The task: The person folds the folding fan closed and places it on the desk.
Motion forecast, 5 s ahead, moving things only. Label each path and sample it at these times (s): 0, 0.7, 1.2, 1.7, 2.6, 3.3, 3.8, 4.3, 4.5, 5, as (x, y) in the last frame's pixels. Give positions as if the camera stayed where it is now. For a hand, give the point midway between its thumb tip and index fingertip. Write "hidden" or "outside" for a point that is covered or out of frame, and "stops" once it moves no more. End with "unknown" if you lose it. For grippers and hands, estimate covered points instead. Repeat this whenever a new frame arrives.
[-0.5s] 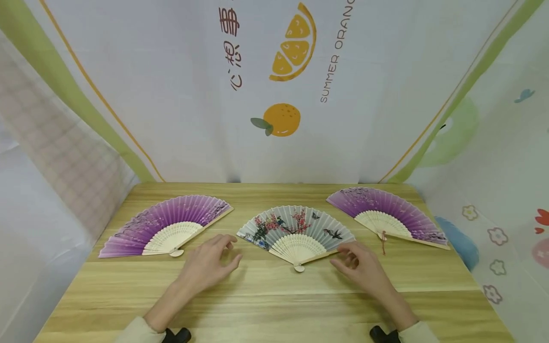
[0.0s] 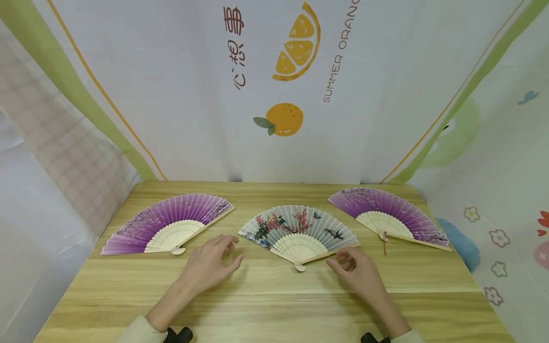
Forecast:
left hand: (236, 250) (238, 253) (239, 254) (242, 254) (241, 239) (239, 234) stops
right hand: (327, 260) (321, 261) (321, 260) (320, 260) (321, 258) (323, 258) (323, 257) (322, 258) (320, 258) (317, 257)

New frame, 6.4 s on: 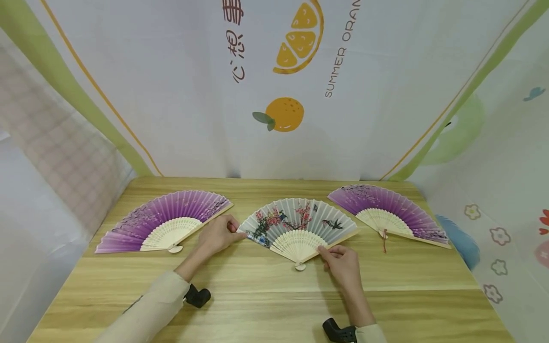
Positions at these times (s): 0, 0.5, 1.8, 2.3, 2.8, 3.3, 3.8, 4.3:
white folding fan with flowers and birds: (298, 228) (300, 225) (297, 204) (296, 198) (293, 190) (291, 192) stops
left hand: (237, 234) (236, 234) (230, 218) (226, 213) (221, 207) (220, 205) (225, 202) (226, 198)
right hand: (317, 252) (318, 252) (319, 233) (318, 227) (317, 221) (314, 223) stops

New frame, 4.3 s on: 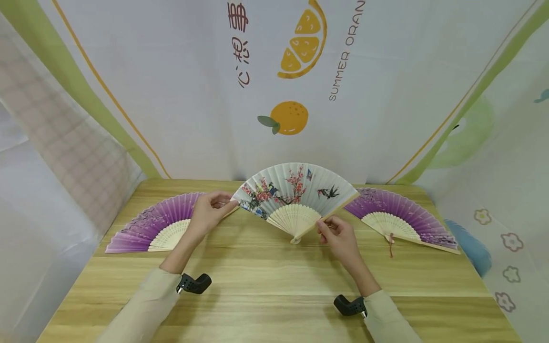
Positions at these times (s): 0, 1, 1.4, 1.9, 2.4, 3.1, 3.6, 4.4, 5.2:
white folding fan with flowers and birds: (294, 198) (290, 202) (290, 203) (291, 207) (289, 208) (287, 211) (287, 211) (286, 213) (287, 216)
left hand: (232, 201) (235, 199) (237, 199) (241, 202) (244, 201) (250, 200) (253, 199) (259, 200) (265, 197)
right hand: (315, 226) (308, 226) (308, 225) (308, 228) (305, 228) (301, 230) (300, 230) (297, 230) (293, 233)

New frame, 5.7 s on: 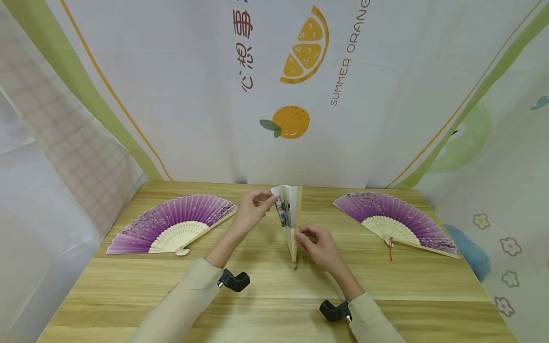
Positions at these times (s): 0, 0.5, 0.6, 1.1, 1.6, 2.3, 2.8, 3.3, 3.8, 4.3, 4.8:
left hand: (272, 198) (275, 197) (274, 197) (275, 197) (277, 198) (278, 203) stops

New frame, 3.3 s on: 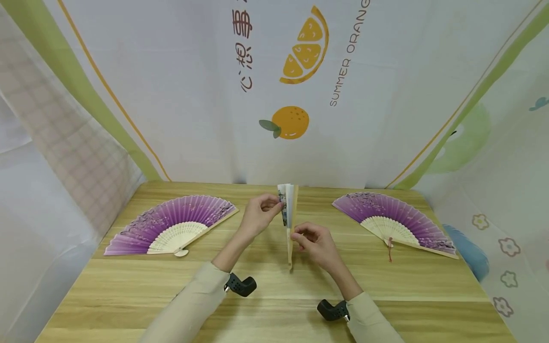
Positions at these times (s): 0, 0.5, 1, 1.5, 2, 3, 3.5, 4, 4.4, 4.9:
white folding fan with flowers and birds: (288, 223) (288, 224) (288, 224) (289, 225) (288, 226) (287, 228) (288, 225) (289, 225) (288, 226) (286, 240)
left hand: (278, 205) (280, 205) (280, 206) (280, 206) (279, 206) (280, 208) (286, 213) (283, 219) (282, 221) (279, 234)
right hand: (288, 236) (287, 235) (288, 235) (288, 235) (288, 235) (285, 233) (287, 231) (288, 224) (288, 223) (287, 235)

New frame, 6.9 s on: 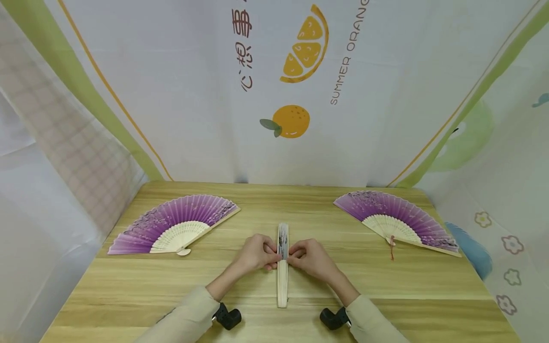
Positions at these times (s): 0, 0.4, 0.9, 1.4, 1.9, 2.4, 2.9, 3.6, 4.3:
left hand: (275, 258) (273, 253) (286, 243) (301, 238) (311, 228) (320, 223) (327, 220) (332, 217) (333, 214)
right hand: (283, 259) (287, 258) (309, 250) (324, 248) (348, 246) (369, 250) (386, 247) (396, 246) (398, 245)

